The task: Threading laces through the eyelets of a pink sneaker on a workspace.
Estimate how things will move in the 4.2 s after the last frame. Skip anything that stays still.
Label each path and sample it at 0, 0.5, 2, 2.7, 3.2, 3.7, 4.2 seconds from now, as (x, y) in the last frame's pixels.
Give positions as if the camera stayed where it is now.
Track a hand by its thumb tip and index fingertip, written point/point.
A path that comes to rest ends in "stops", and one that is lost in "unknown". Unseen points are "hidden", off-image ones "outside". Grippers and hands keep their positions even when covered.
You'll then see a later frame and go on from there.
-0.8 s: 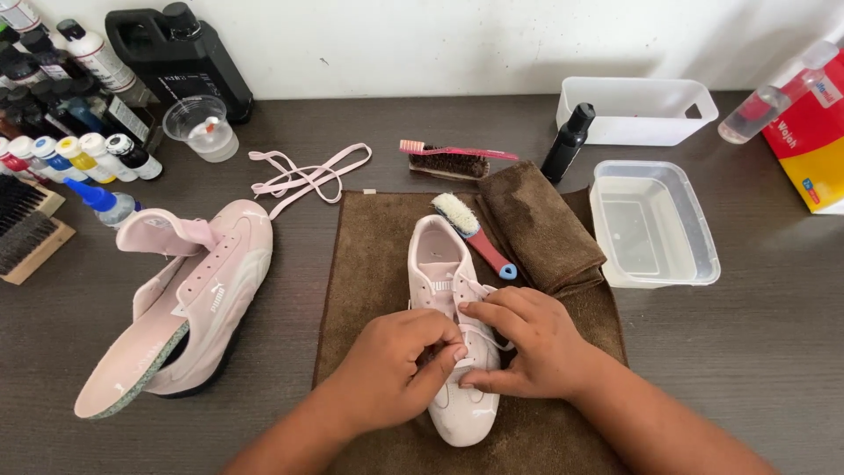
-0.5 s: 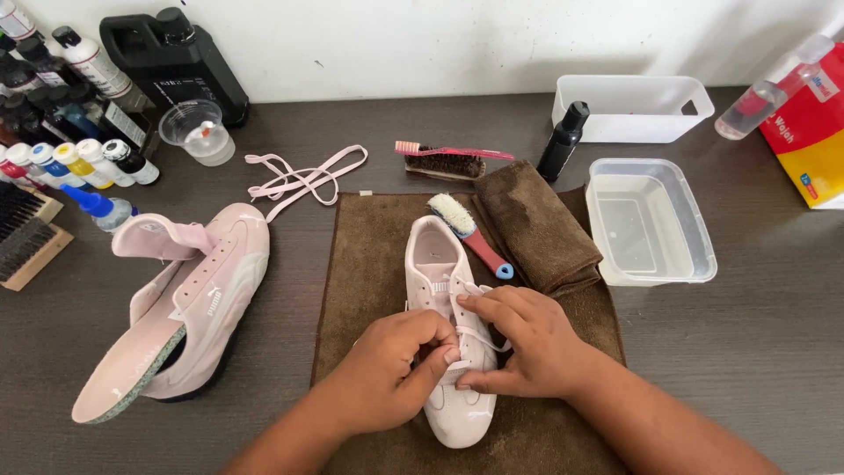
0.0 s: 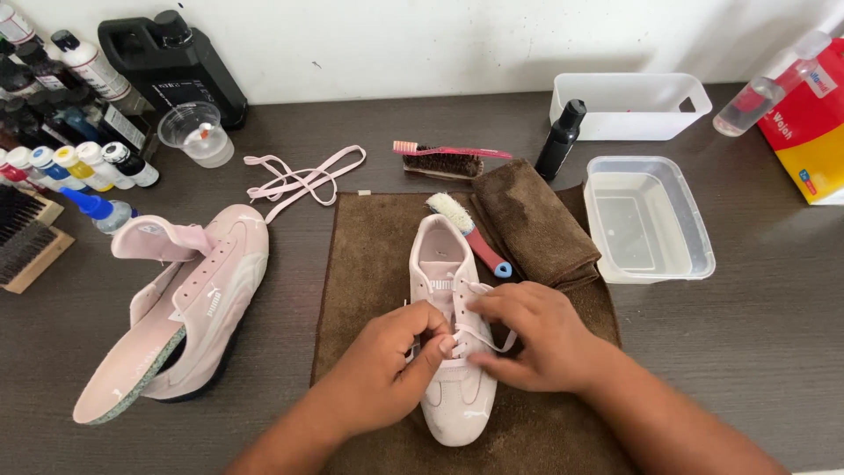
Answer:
pink sneaker: (448, 330) (448, 330) (451, 329) (449, 329) (448, 329) (451, 330) (450, 300)
pink shoelace: (459, 339) (460, 331) (449, 358) (450, 348) (455, 347) (455, 348) (465, 317)
left hand: (449, 341)/(442, 350) (440, 342)/(432, 352) (434, 377)/(422, 378) (411, 333)/(440, 282) (402, 322)/(423, 286) (409, 306)/(423, 291) (401, 277)/(413, 260)
right hand: (470, 360)/(472, 308) (502, 321)/(495, 306) (448, 387)/(451, 301) (479, 332)/(469, 323) (495, 331)/(491, 320) (502, 334)/(495, 326) (563, 362)/(552, 356)

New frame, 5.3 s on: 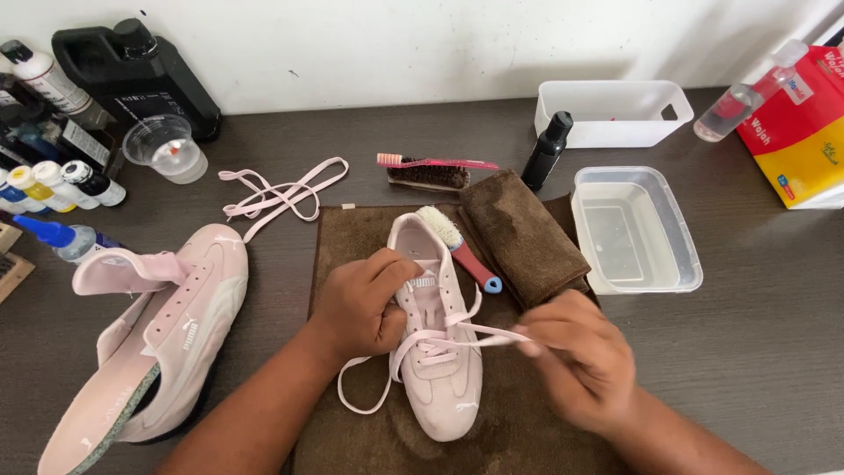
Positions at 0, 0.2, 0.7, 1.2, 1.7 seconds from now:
right hand: (523, 344)/(516, 338) (571, 344)/(565, 343) (473, 352)/(481, 327) (476, 335)/(481, 333) (539, 355)/(536, 359)

